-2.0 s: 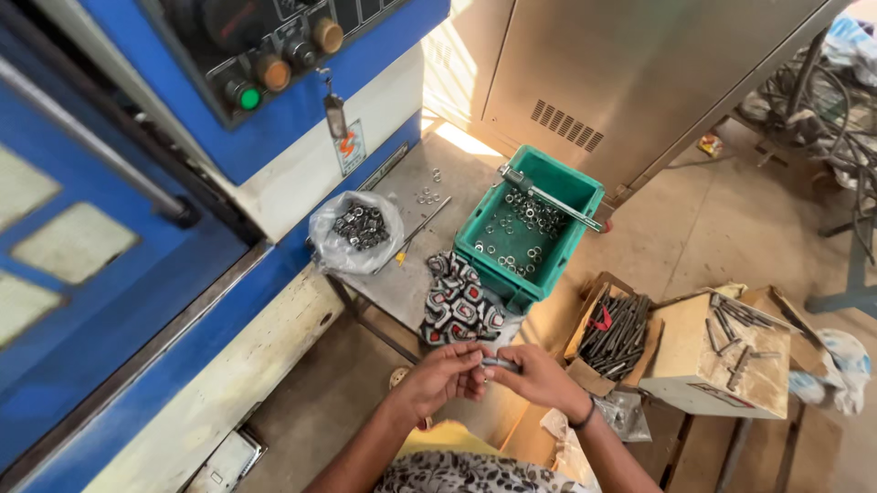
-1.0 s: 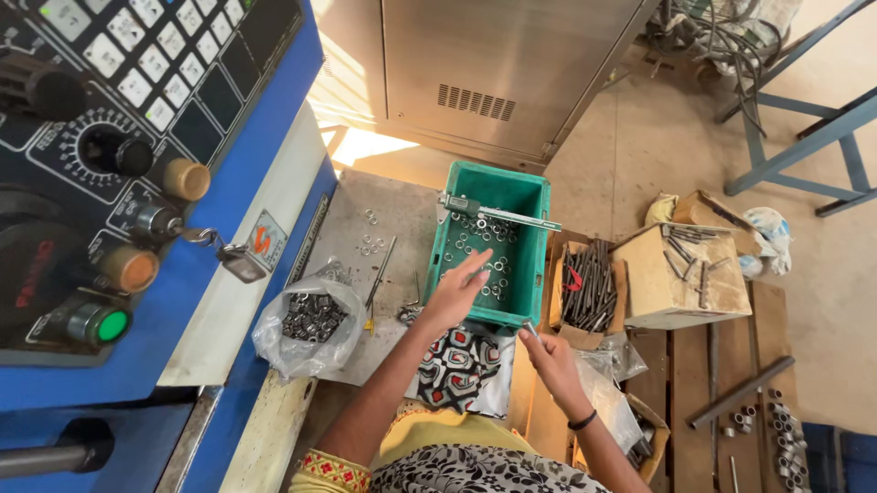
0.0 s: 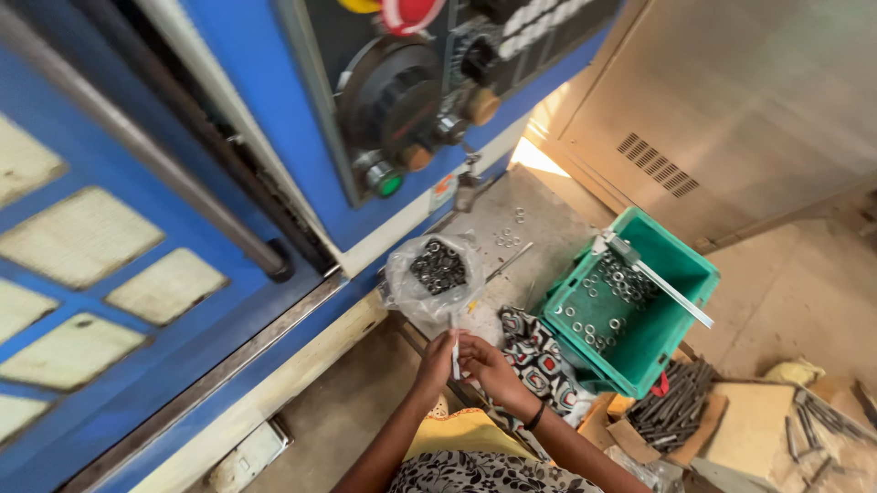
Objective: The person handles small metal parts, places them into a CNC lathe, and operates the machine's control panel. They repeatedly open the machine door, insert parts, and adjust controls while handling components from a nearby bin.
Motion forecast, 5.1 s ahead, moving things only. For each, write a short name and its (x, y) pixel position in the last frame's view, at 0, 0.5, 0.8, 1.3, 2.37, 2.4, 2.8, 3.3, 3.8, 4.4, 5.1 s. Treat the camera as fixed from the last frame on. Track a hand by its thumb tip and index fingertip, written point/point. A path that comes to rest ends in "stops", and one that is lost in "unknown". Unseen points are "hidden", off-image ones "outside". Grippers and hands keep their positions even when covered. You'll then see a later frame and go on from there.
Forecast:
short metal rod: (455, 356) (398, 322) (396, 355) (402, 346) (452, 456) (450, 463) outside (394, 467) (382, 354) (371, 345) (393, 447)
small metal ring: hidden hidden hidden (445, 290) (471, 435) (470, 439) (433, 474) (420, 438) (418, 355) (415, 350) (432, 415)
left hand: (450, 330)/(467, 335) (416, 319)/(415, 336) (407, 333)/(422, 334) (426, 336)/(428, 336) (465, 460)/(467, 437) (463, 467)/(465, 445) outside/(427, 492) (408, 475)/(412, 457) (401, 352)/(403, 346) (392, 346)/(390, 351) (423, 434)/(413, 437)
right hand: (466, 362)/(453, 340) (462, 310)/(454, 303) (443, 283)/(437, 281) (447, 292)/(443, 280) (481, 436)/(478, 423) (478, 443)/(475, 429) (445, 481)/(442, 468) (433, 445)/(430, 431) (445, 359)/(432, 347) (453, 336)/(421, 339) (454, 404)/(436, 401)

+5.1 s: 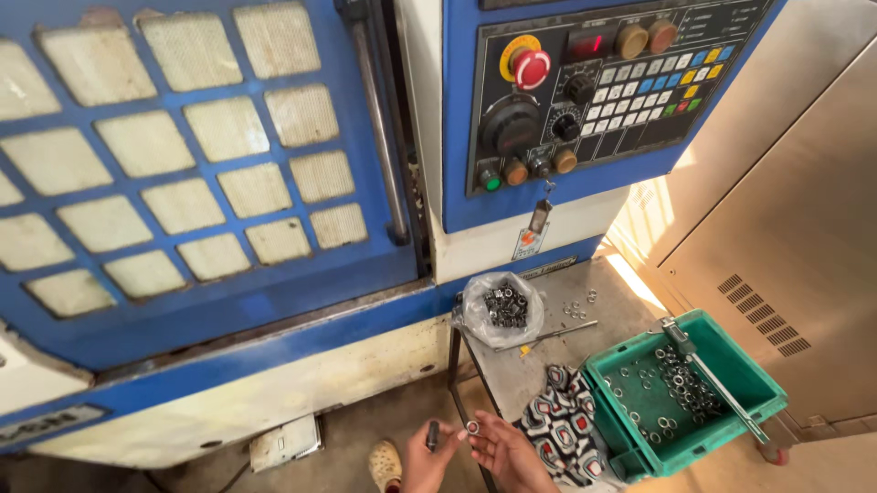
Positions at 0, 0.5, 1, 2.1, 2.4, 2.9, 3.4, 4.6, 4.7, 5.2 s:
short metal rod: (433, 435) (443, 472) (464, 480) (458, 488) (460, 492) (464, 492) outside outside outside outside
small metal ring: (473, 426) (467, 454) (485, 463) (482, 466) (483, 472) (484, 474) (487, 482) (473, 473) (470, 472) (460, 475)
left hand: (461, 433)/(452, 436) (469, 470)/(464, 447) (489, 482)/(486, 461) (480, 488)/(478, 462) outside/(478, 468) outside/(482, 470) outside/(485, 479) outside/(475, 471) (472, 491)/(471, 472) outside/(464, 474)
right hand: (495, 421)/(479, 417) (482, 455)/(474, 441) (500, 466)/(488, 451) (498, 464)/(489, 445) (499, 470)/(492, 450) (496, 473)/(487, 454) (495, 478)/(486, 456) (486, 472)/(482, 458) (486, 472)/(479, 458) (474, 471)/(471, 463)

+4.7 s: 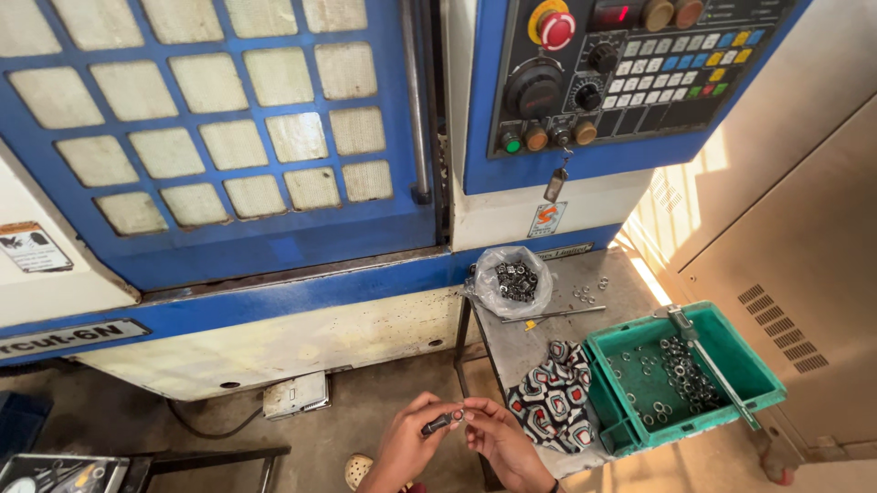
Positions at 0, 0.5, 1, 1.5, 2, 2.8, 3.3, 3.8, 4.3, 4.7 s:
short metal rod: (437, 425) (427, 428) (421, 430) (437, 421) (463, 419) (442, 420) (442, 419) (413, 424) (426, 423) (422, 428)
small metal ring: (458, 415) (449, 419) (445, 419) (465, 415) (482, 410) (461, 414) (467, 413) (437, 414) (456, 411) (441, 418)
left hand: (455, 423)/(457, 407) (444, 430)/(450, 409) (440, 432)/(437, 404) (455, 419)/(452, 407) (487, 425)/(485, 400) (463, 423)/(461, 402) (459, 427)/(459, 403) (433, 426)/(430, 401) (447, 424)/(440, 402) (435, 426)/(434, 409)
right hand: (472, 416)/(468, 405) (462, 416)/(460, 409) (465, 408)/(454, 409) (481, 404)/(468, 406) (496, 413)/(492, 401) (476, 411)/(472, 401) (470, 412)/(461, 398) (454, 412)/(446, 399) (461, 410)/(453, 399) (455, 414)/(448, 403)

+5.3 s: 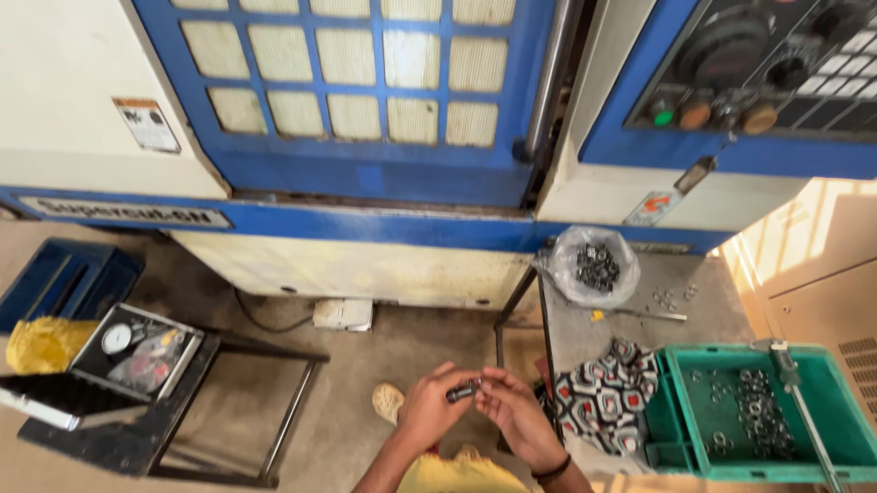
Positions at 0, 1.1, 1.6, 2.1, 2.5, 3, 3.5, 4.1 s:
short metal rod: (460, 392) (450, 262) (462, 244) (490, 241) (504, 203) (508, 187) (502, 182) (461, 212)
small metal ring: (478, 385) (472, 272) (482, 266) (508, 256) (525, 221) (552, 211) (535, 197) (484, 215)
left hand: (471, 394)/(477, 374) (464, 266)/(472, 253) (474, 252)/(481, 243) (501, 253)/(519, 232) (513, 210)/(502, 202) (532, 174)/(540, 179) (509, 173)/(524, 178) (481, 223)/(488, 194)
right hand: (490, 384)/(485, 373) (483, 274)/(484, 269) (489, 271)/(494, 264) (521, 264)/(517, 257) (534, 225)/(530, 223) (579, 220)/(559, 215) (568, 209)/(545, 198) (530, 222)/(500, 208)

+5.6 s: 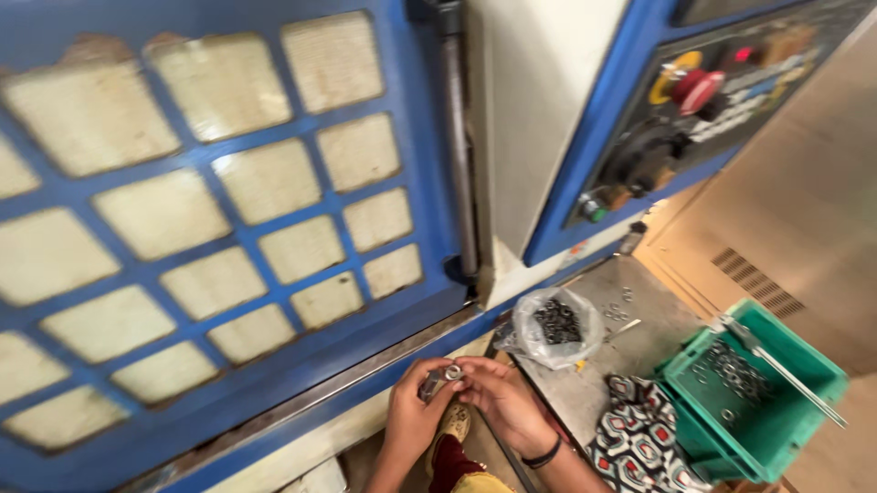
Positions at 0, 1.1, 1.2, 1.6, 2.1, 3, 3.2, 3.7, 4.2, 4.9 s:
short metal rod: (433, 385) (453, 357) (450, 355) (442, 352) (429, 359) (422, 348) (408, 333) (423, 313) (428, 249) (425, 263)
small metal ring: (454, 373) (470, 350) (468, 347) (462, 341) (448, 346) (455, 338) (462, 324) (470, 310) (492, 284) (487, 311)
blue sliding lathe door: (192, 219) (192, 219) (192, 219) (192, 219) (192, 219) (192, 219) (192, 219) (192, 219) (201, 196) (209, 209)
left hand: (456, 382)/(448, 364) (461, 362)/(469, 337) (462, 358)/(466, 334) (452, 354)/(456, 332) (443, 361)/(443, 335) (443, 332)/(432, 353) (436, 319)/(444, 328) (449, 297)/(460, 309) (446, 232)/(465, 254) (436, 246)/(458, 279)
right hand: (470, 369)/(458, 363) (481, 346)/(478, 339) (478, 345)/(475, 338) (469, 342)/(468, 334) (458, 347)/(457, 340) (486, 333)/(465, 330) (497, 319)/(473, 318) (508, 306)/(480, 305) (531, 286)/(504, 281) (519, 304)/(496, 304)

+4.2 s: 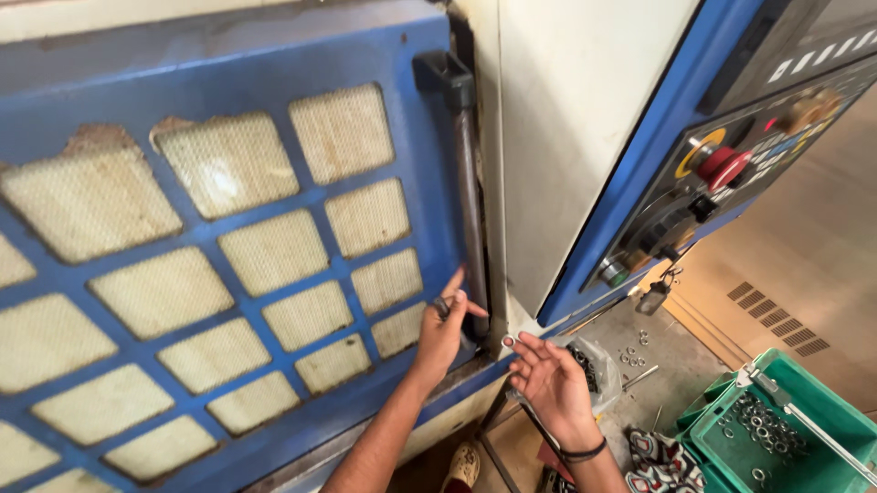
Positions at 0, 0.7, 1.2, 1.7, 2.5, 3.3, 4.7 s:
short metal rod: (441, 308) (438, 321) (276, 409) outside outside outside outside
small metal ring: (508, 341) (503, 369) (440, 417) (365, 425) (292, 383) hidden hidden
blue sliding lathe door: (212, 267) (221, 278) (66, 396) outside outside outside outside
left hand: (460, 291)/(479, 311) (449, 304)/(472, 336) (279, 381)/(315, 380) (79, 480)/(112, 476) outside outside outside
right hand: (549, 344)/(520, 338) (537, 362)/(512, 362) (465, 396)/(444, 406) (389, 408)/(368, 408) (297, 377)/(286, 376) (262, 349)/(245, 332) (263, 358)/(249, 311)

